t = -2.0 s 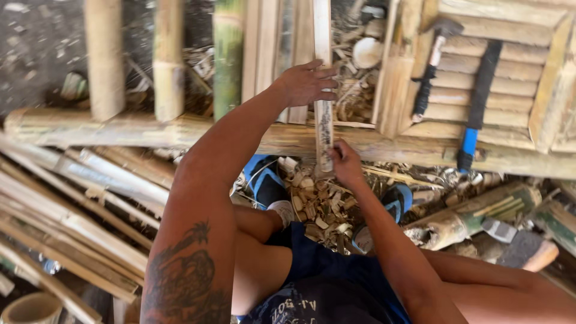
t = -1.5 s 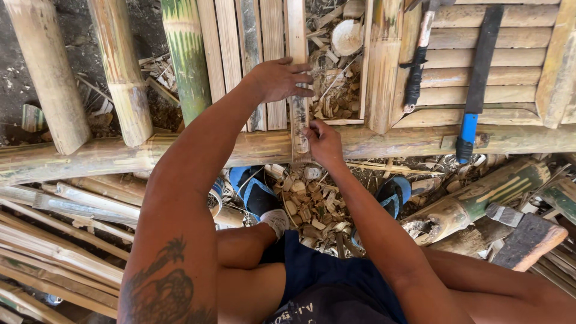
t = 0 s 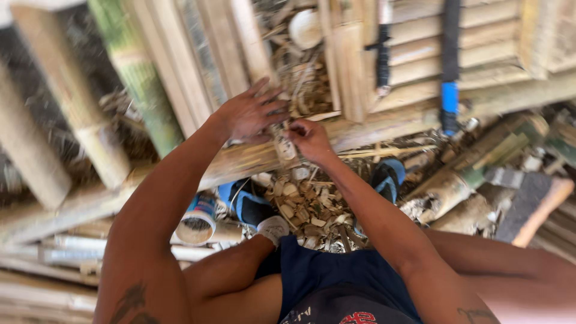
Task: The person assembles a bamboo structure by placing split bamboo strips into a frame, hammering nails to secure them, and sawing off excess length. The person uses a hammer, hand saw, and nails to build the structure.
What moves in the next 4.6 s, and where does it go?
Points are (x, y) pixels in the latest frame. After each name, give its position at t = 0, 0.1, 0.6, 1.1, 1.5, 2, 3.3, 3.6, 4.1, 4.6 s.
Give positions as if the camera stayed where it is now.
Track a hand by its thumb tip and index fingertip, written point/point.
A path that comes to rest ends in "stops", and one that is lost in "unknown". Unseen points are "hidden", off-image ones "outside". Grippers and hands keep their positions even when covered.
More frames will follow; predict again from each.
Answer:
pale bamboo strip with dark speckled end: (260, 67) (242, 62) (302, 123) (335, 127) (334, 130) (377, 145) (368, 121) (295, 71) (242, 54) (239, 54)
machete with blue handle: (450, 56) (450, 56) (453, 54) (435, 97) (422, 97) (439, 83) (450, 62) (446, 54) stops
left hand: (270, 142)/(287, 116) (280, 144)/(292, 115) (383, 116)/(364, 90) (411, 123)/(394, 100) (400, 126)/(390, 101) (393, 150)/(393, 139) (380, 123)/(379, 106) (301, 69)/(291, 57) (248, 118)/(237, 81) (248, 122)/(236, 84)
right hand: (284, 134)/(288, 134) (297, 134)/(300, 131) (432, 107)/(450, 96) (422, 146)/(434, 135) (419, 146)/(428, 140) (426, 132)/(438, 129) (437, 115)/(457, 102) (309, 145)/(316, 138) (258, 115)/(266, 115) (256, 115)/(263, 114)

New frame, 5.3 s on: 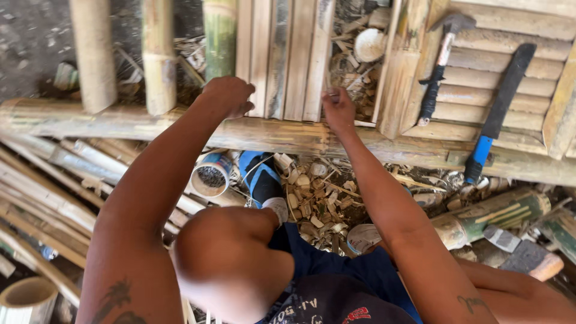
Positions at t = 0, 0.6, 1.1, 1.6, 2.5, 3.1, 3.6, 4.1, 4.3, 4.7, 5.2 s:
pale bamboo strip with dark speckled end: (320, 52) (336, 40) stops
claw hammer with black-wrapped handle: (439, 67) (439, 67) (439, 67) (463, 62) (356, 140) (365, 138) (366, 138) (349, 137) (346, 138) (324, 129) (275, 129)
left hand: (251, 110)/(250, 98) (213, 175)/(212, 174) (220, 167)/(224, 163) (332, 95)/(332, 96) (324, 114)/(326, 110) (324, 114)/(326, 114) (314, 97)/(338, 79) (312, 100)/(334, 86) (310, 99)/(330, 84) (262, 130)/(265, 125) (227, 181)/(227, 182)
right hand: (321, 95)/(325, 95) (308, 118)/(310, 115) (357, 110)/(359, 106) (442, 102)/(462, 90) (357, 154)/(364, 150) (364, 151)/(371, 148) (363, 148)/(368, 143) (353, 151)/(360, 147) (354, 153)/(360, 144) (329, 145)/(334, 138) (282, 139)/(288, 132)

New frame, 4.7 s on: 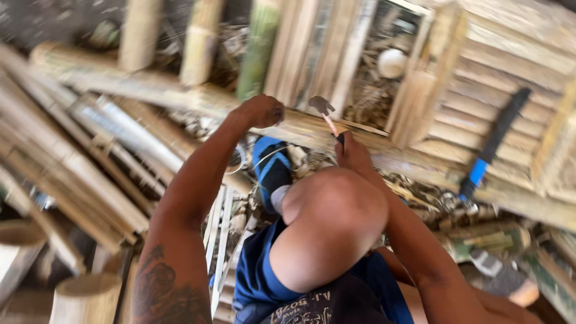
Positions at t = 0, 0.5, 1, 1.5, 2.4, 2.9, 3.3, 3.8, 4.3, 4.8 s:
claw hammer with black-wrapped handle: (334, 129) (292, 120) (304, 114) (390, 59) (403, 36) (394, 26) (404, 28) (373, 45) (325, 87) (325, 87)
left hand: (278, 120)/(281, 117) (234, 169)/(233, 170) (243, 145)/(244, 142) outside (382, 47)/(371, 10) (379, 45)/(368, 11) (376, 45)/(368, 10) (341, 50)/(338, 24) (200, 145)/(201, 135) (101, 155)/(98, 154)
right hand: (336, 144)/(342, 139) (295, 132)/(301, 127) (308, 126)/(313, 122) (392, 64)/(390, 65) (411, 26)/(410, 32) (399, 22)/(400, 21) (399, 19)/(401, 16) (372, 54)/(377, 51) (266, 105)/(262, 94) (183, 147)/(175, 142)

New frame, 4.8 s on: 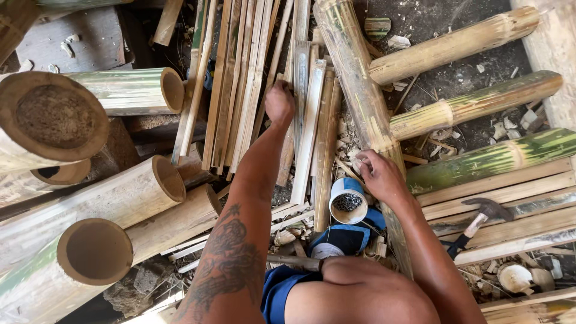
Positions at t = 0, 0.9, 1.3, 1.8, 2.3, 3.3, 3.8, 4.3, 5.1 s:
tan split bamboo strip: (290, 99) (452, 111) (550, 280) (563, 286) (552, 281) (551, 282) (551, 283) (573, 300) outside
left hand: (285, 86)/(283, 82) (397, 186)/(402, 173) (485, 268)/(510, 262) (515, 282)/(552, 293) (511, 285)/(521, 301) (480, 288)/(512, 302) (480, 288)/(511, 303) outside outside
right hand: (361, 165)/(358, 154) (423, 185)/(433, 174) (495, 289)/(496, 284) (505, 291)/(508, 286) (498, 289)/(498, 287) (496, 297)/(496, 290) (495, 297)/(495, 290) outside outside

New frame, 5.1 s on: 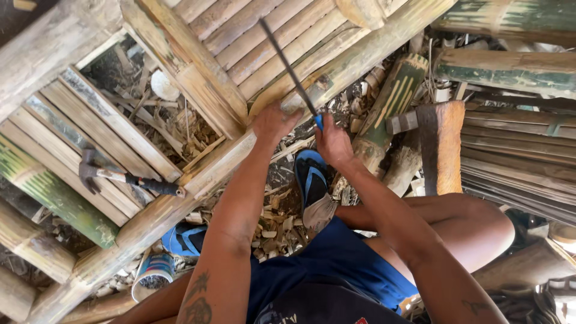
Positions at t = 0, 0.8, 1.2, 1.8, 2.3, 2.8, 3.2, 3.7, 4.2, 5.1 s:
tan split bamboo strip: (245, 144) (273, 150) (284, 147) (286, 146) (282, 146) (281, 140) (262, 142) (162, 107) (157, 108) (163, 113)
machete with blue handle: (295, 79) (290, 59) (287, 57) (288, 57) (288, 69) (291, 63) (294, 53) (313, 36) stops
left hand: (302, 111)/(280, 108) (276, 164)/(274, 152) (286, 151)/(283, 136) (290, 157)/(287, 144) (288, 153)/(286, 143) (287, 159)/(281, 149) (262, 157)/(242, 138) (170, 160)/(149, 148) (157, 171)/(141, 149) (168, 164)/(147, 140)
right hand: (317, 129)/(324, 116) (312, 120)/(318, 113) (312, 112)/(322, 95) (312, 117)/(321, 105) (318, 124)/(326, 109) (317, 126)/(327, 111) (308, 103)/(315, 84) (193, 155)/(195, 147) (174, 150)/(175, 139) (174, 150)/(174, 143)

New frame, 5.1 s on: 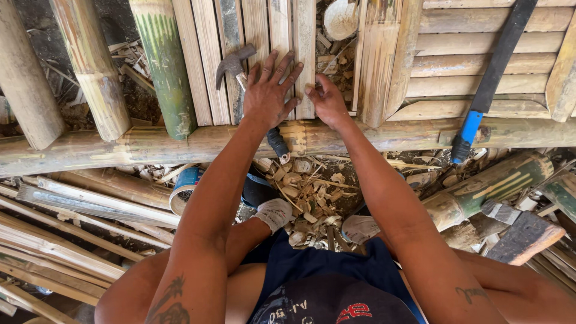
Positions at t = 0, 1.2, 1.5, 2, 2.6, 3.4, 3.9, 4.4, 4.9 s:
claw hammer with black-wrapped handle: (252, 99) (225, 156) (229, 157) (261, 147) (359, 136) (347, 146) (344, 154) (348, 151) (340, 146)
left hand: (301, 101)/(302, 64) (183, 200)/(187, 190) (185, 203)/(185, 201) (187, 211)/(188, 206) (312, 129)/(316, 115) (305, 117)/(309, 116) (305, 116)/(311, 112) (301, 111)/(311, 102) (302, 108)/(314, 88)
right hand: (306, 89)/(307, 82) (235, 169)/(239, 155) (241, 172)/(249, 159) (272, 165)/(278, 154) (358, 151)/(358, 152) (350, 162)/(351, 157) (343, 164)/(347, 160) (347, 165)/(352, 163) (341, 163)/(346, 162)

